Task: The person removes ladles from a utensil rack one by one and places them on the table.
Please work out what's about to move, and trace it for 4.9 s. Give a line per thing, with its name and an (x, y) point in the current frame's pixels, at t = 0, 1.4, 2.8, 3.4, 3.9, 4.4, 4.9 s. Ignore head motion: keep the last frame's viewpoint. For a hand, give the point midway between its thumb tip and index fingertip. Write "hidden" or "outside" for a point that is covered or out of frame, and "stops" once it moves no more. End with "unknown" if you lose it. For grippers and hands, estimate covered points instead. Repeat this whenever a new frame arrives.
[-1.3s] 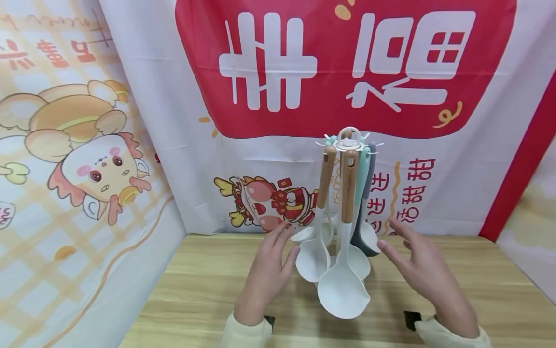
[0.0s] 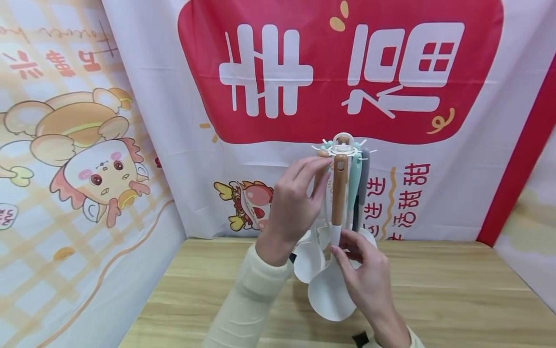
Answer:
white ladle with wooden handle: (335, 244) (416, 230) (429, 244) (401, 267) (388, 284) (388, 294) (387, 294)
left hand: (328, 170) (332, 160) (325, 155) stops
right hand: (328, 239) (411, 223) (429, 229) (398, 247) (380, 264) (378, 277) (378, 278)

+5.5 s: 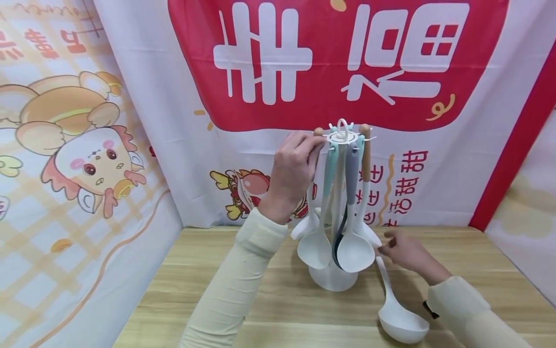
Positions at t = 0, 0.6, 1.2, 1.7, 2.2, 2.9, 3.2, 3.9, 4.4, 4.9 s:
pale ladle with mint handle: (324, 206) (324, 206) (332, 208) (331, 211) (331, 212) (336, 219) (367, 212) (431, 228) (451, 239) (453, 249)
left hand: (321, 142) (324, 144) (330, 145) (330, 146) (331, 147) (330, 145) (328, 146) (329, 145) (322, 141) (320, 179)
right hand: (378, 240) (347, 196) (334, 182) (335, 178) (336, 176) (340, 182) (367, 185) (434, 184) (452, 195) (451, 205)

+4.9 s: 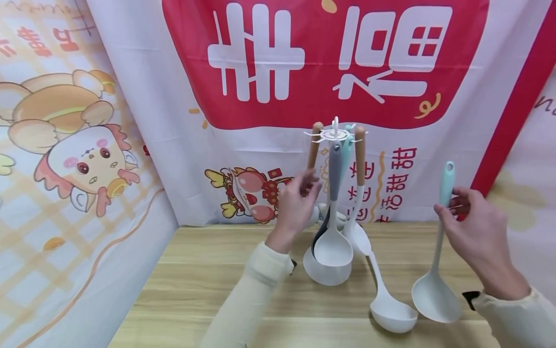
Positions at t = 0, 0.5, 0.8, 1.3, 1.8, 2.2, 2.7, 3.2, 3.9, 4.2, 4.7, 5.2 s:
pale ladle with mint handle: (440, 240) (439, 251) (437, 258) (428, 268) (420, 273) (418, 276) (412, 274) (407, 272) (402, 268) (400, 267) (391, 263) (391, 263)
white ladle with gray handle: (334, 202) (334, 202) (334, 202) (334, 202) (334, 202) (334, 202) (334, 202) (334, 202) (334, 202) (334, 202) (334, 202) (340, 191)
left hand: (314, 176) (323, 215) (322, 218) (322, 212) (326, 214) (327, 214) (326, 216) (325, 211) stops
right hand: (438, 199) (432, 213) (425, 223) (412, 235) (401, 242) (398, 243) (392, 242) (388, 244) (385, 246) (386, 247) (362, 182) (347, 180)

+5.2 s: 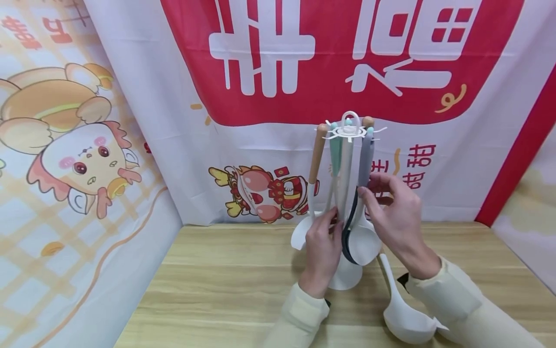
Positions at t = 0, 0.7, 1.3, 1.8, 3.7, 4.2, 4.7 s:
white ladle with gray handle: (361, 201) (385, 215) (383, 217) (405, 216) hidden (456, 280) (457, 275)
right hand: (361, 182) (377, 188) (382, 189) (405, 187) unknown

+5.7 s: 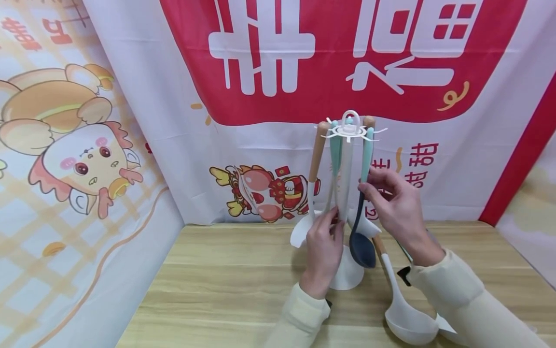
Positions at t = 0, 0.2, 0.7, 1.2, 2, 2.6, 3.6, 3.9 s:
dark ladle with mint handle: (361, 200) (361, 203) (354, 210) (356, 209) (356, 207) (359, 210) (365, 216) (379, 216)
right hand: (358, 178) (358, 181) (349, 187) (350, 187) (352, 183) (356, 183) (362, 190) (376, 191)

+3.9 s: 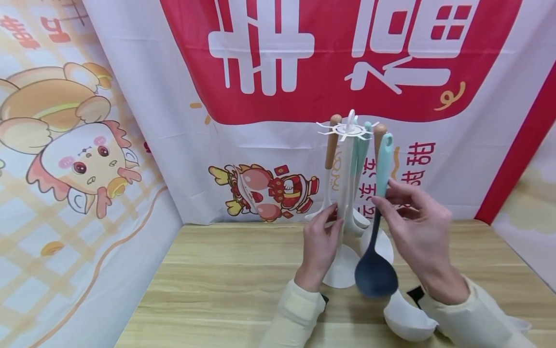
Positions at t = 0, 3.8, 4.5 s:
dark ladle with mint handle: (378, 214) (488, 271) (488, 271)

